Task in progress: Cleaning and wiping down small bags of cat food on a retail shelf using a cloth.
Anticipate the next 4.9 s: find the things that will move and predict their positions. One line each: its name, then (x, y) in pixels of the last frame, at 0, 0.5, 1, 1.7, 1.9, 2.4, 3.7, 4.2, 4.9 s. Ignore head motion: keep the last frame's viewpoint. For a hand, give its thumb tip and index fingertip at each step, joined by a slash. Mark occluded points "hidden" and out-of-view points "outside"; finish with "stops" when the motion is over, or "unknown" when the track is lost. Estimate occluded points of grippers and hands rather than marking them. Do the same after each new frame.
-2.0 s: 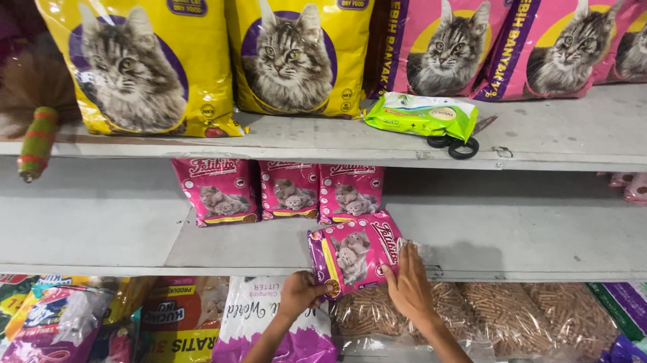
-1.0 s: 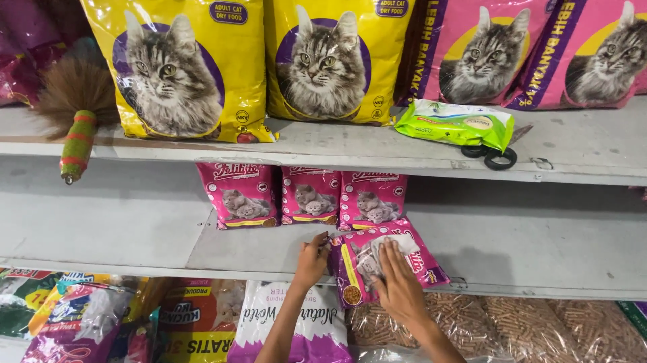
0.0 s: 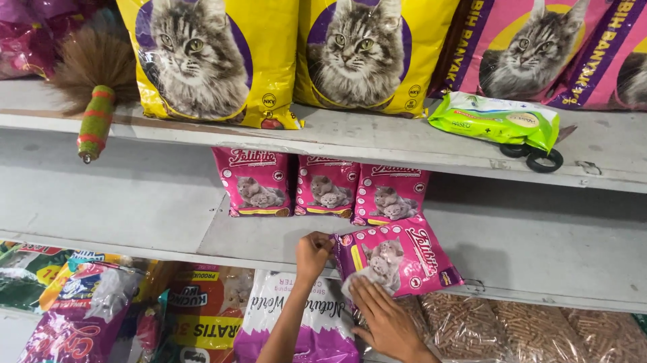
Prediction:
white wet wipe: (359, 285) (351, 251) (352, 257) (413, 227) (420, 228) (405, 223) (416, 270) (390, 277) (449, 266)
left hand: (333, 240)/(332, 242) (329, 240)/(332, 241) (328, 238)/(331, 240) (325, 239)/(330, 238) (333, 243)/(327, 224) (381, 259)/(365, 231) (376, 248)/(377, 231) (375, 250)/(377, 231) (351, 299)/(363, 292)
right hand: (346, 327)/(350, 284) (331, 290)/(338, 258) (334, 293)/(341, 256) (394, 248)/(400, 229) (392, 247)/(401, 227) (392, 242)/(390, 222) (382, 311)/(402, 276) (379, 310)/(383, 283) (438, 292)/(435, 271)

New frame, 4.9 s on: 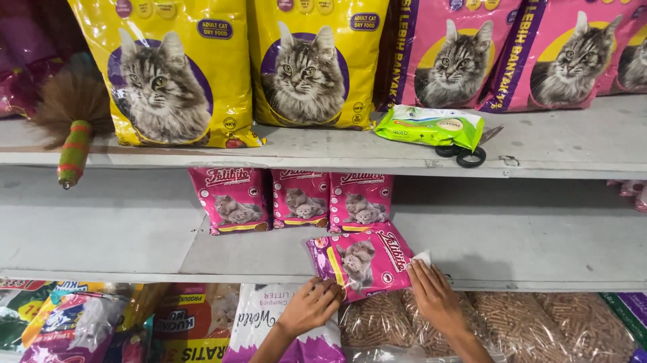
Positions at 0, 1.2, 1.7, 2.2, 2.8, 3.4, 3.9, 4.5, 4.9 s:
small pink Felibite cat food bag: (364, 261) (396, 251) (388, 255) (378, 254) (389, 252) (390, 269) (387, 264) (389, 265) (392, 260)
white wet wipe: (421, 261) hidden (376, 250) (358, 251) (372, 245) (402, 224) (401, 240) (445, 236) (393, 278)
left hand: (331, 301)/(341, 293) (350, 250)/(349, 258) (349, 264)/(349, 263) (337, 271)/(336, 255) (338, 272)/(343, 265) (328, 276)/(344, 262) (390, 291)/(373, 258) (382, 288)/(371, 256) (377, 276)/(370, 257)

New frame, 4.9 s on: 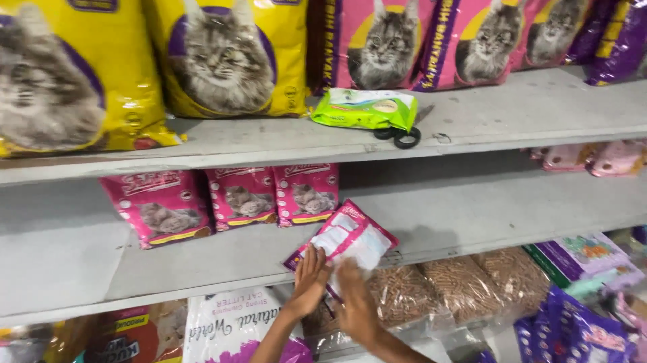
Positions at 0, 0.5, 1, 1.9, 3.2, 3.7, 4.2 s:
small pink Felibite cat food bag: (344, 248) (344, 252) (338, 248) (344, 246) (348, 245) (331, 280) (304, 269)
white wet wipe: (346, 266) (355, 267) (385, 230) hidden (397, 223) (354, 301) (369, 240)
left hand: (330, 266)/(322, 247) (335, 275)/(316, 246) (339, 283)/(318, 248) (324, 257)/(317, 244) (351, 299)/(316, 247) (361, 323)/(300, 276) (298, 282)/(279, 254)
right hand: (331, 298)/(338, 267) (352, 286)/(357, 254) (376, 233)/(381, 226) (340, 304)/(324, 295) (391, 218)/(390, 225) (345, 252)/(334, 252) (353, 221)/(351, 207)

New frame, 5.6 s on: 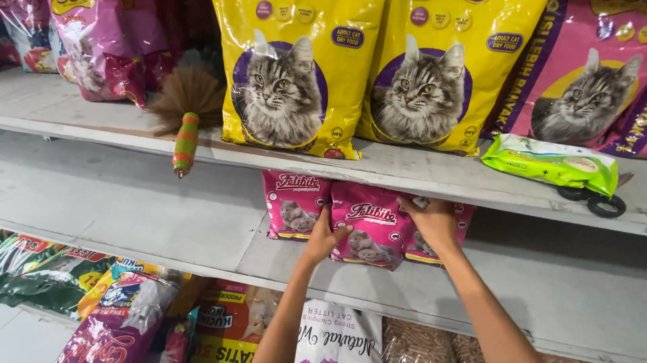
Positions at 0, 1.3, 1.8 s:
left hand: (352, 230)/(340, 207) (399, 254)/(353, 220) (394, 257)/(354, 221)
right hand: (394, 207)/(415, 199) (423, 196)/(428, 201) (392, 180)/(400, 171)

